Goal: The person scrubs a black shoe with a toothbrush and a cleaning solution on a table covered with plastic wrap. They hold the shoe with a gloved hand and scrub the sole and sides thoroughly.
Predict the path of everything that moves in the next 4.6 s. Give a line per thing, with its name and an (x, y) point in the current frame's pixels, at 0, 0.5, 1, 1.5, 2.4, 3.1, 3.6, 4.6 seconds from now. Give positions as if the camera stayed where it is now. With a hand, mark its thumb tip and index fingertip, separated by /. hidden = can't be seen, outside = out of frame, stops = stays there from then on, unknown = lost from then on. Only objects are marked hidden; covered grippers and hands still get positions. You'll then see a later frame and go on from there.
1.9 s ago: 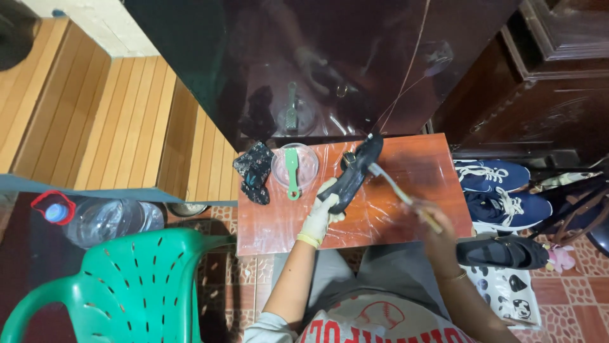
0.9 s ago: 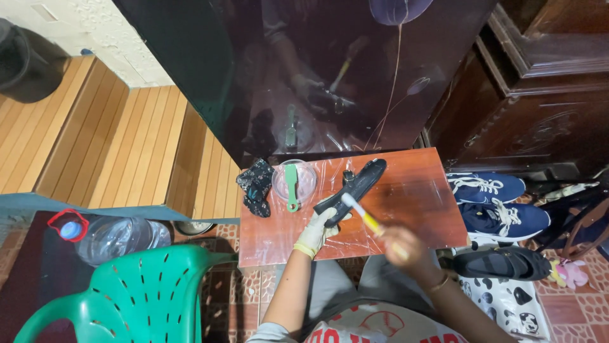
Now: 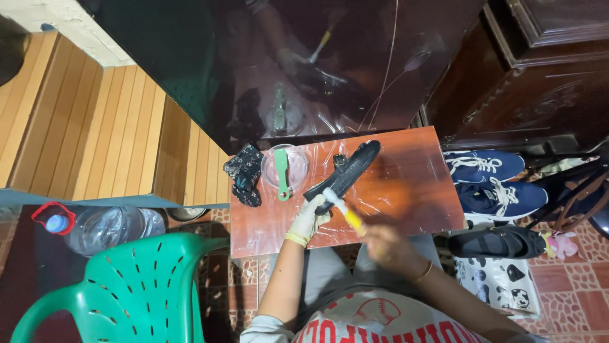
black buckled shoe: (344, 176) (346, 176) (374, 172) (383, 176) (345, 199) (347, 199) (354, 189) (366, 189)
yellow and white toothbrush: (354, 220) (365, 202) (361, 218) (406, 201) (399, 198) (378, 216) (373, 216) (413, 212)
left hand: (323, 193)/(322, 195) (334, 190)/(329, 182) (321, 189)/(331, 182) (357, 210)/(349, 180) (306, 191)/(324, 202) (307, 191)/(326, 200) (320, 191)/(331, 192) (344, 198)/(360, 180)
right hand: (368, 243)/(362, 229) (372, 230)/(367, 226) (372, 234)/(366, 230) (443, 212)/(428, 208) (408, 232)/(407, 221) (393, 232)/(391, 223) (385, 234)/(382, 226) (418, 226)/(421, 242)

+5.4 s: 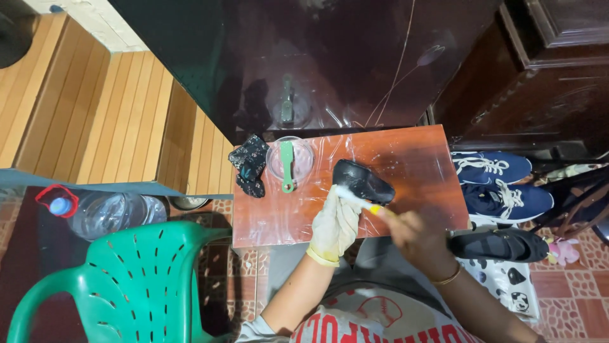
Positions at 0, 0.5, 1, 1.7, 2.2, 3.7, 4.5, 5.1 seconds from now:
black buckled shoe: (362, 182) (362, 189) (367, 191) (354, 187) (357, 187) (360, 193) (347, 184) (341, 197)
yellow and white toothbrush: (375, 209) (386, 201) (382, 212) (381, 223) (388, 223) (379, 224) (380, 223) (377, 210)
left hand: (332, 188)/(342, 183) (326, 187)/(338, 174) (317, 187)/(331, 174) (335, 201)/(344, 198) (344, 200)/(353, 194) (336, 195)/(338, 185) (323, 187)/(326, 186) (308, 197)/(314, 199)
right hand: (394, 225)/(381, 213) (399, 221)/(388, 207) (393, 227)/(383, 213) (399, 235)/(384, 224) (408, 238)/(393, 223) (383, 234)/(378, 221) (396, 234)/(380, 219) (374, 218)/(373, 208)

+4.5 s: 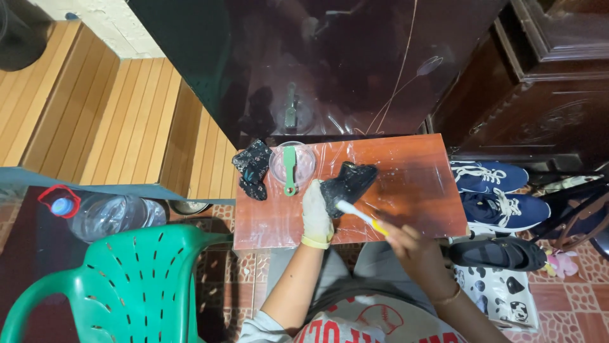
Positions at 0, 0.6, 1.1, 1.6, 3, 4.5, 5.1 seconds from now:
black buckled shoe: (346, 188) (341, 201) (344, 202) (350, 193) (363, 186) stops
yellow and white toothbrush: (378, 226) (375, 213) (365, 222) (395, 202) (417, 183) (411, 181) (403, 185)
left hand: (323, 190)/(327, 190) (309, 200)/(314, 202) (319, 203)/(308, 213) (321, 198)/(318, 204) (346, 204)/(345, 196) (345, 210)/(347, 196) (344, 210)/(349, 199)
right hand: (394, 237)/(378, 222) (372, 222)/(371, 212) (370, 235)/(365, 222) (392, 210)/(394, 203) (420, 198)/(422, 194) (416, 197)/(415, 181) (405, 198)/(411, 199)

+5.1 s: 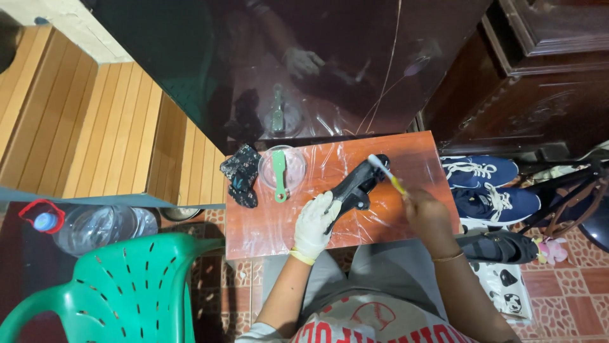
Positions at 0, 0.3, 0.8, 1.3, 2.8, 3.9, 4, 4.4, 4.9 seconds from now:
black buckled shoe: (356, 188) (354, 188) (341, 185) (335, 187) (349, 180) (353, 182) stops
yellow and white toothbrush: (396, 183) (407, 179) (401, 187) (376, 202) (362, 229) (309, 172) (309, 172) (320, 181) (369, 213)
left hand: (337, 212)/(341, 201) (339, 219)/(334, 194) (333, 213)/(316, 191) (316, 196)/(312, 188) (330, 202)/(327, 195) (287, 216)/(282, 207) (294, 220)/(289, 209) (350, 234)/(327, 205) (334, 215)/(347, 202)
right hand: (398, 197)/(404, 197) (414, 194)/(410, 177) (404, 201)/(405, 188) (377, 214)/(375, 197) (372, 244)/(363, 230) (318, 184)/(313, 172) (316, 184)/(312, 174) (333, 191)/(326, 182) (380, 231)/(377, 218)

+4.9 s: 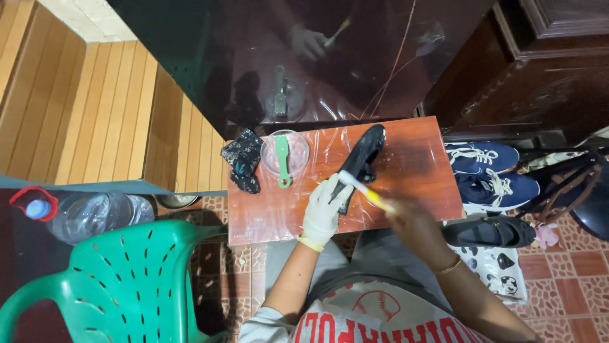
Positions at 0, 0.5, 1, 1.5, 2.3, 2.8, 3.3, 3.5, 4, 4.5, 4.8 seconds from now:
yellow and white toothbrush: (373, 196) (380, 185) (393, 173) (384, 195) (373, 204) (372, 205) (376, 195) (363, 209) (362, 207) (356, 216) (387, 183)
left hand: (338, 199)/(352, 185) (360, 202)/(337, 175) (352, 211)/(360, 194) (353, 206)/(344, 178) (343, 208)/(353, 197) (355, 216)/(350, 193) (355, 219)/(336, 183) (356, 220)/(340, 186) (355, 217)/(341, 188) (357, 220)/(348, 206) (357, 225)/(340, 191)
right hand: (385, 215)/(382, 201) (391, 202)/(393, 203) (401, 190)/(404, 185) (383, 210)/(383, 199) (384, 222)/(378, 209) (384, 224)/(378, 208) (387, 212)/(380, 196) (376, 227)/(367, 212) (375, 225)/(366, 211) (367, 234)/(361, 219) (392, 203)/(389, 191)

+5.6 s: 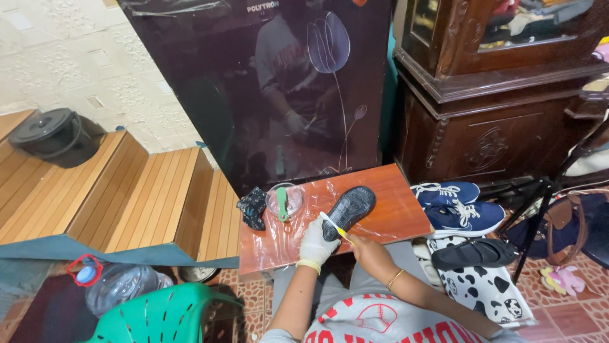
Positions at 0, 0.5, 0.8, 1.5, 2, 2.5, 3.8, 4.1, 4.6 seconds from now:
black buckled shoe: (347, 212) (349, 214) (348, 212) (340, 205) (341, 208) (343, 208) (340, 204) (340, 205) (335, 198)
yellow and white toothbrush: (342, 232) (347, 230) (358, 219) (356, 215) (375, 209) (379, 201) (393, 220) (361, 231) (354, 226)
left hand: (339, 240)/(330, 224) (340, 244)/(330, 225) (337, 240)/(327, 225) (336, 234)/(323, 216) (334, 237)/(320, 214) (336, 237)/(322, 214) (334, 230)/(323, 215) (334, 232)/(319, 211) (331, 223)/(311, 205)
right hand: (352, 247)/(348, 238) (356, 243)/(351, 233) (369, 236)/(364, 221) (363, 227)/(358, 219) (380, 222)/(381, 211) (384, 212)/(381, 205) (398, 232)/(397, 227) (370, 246)/(365, 235) (361, 240)/(357, 229)

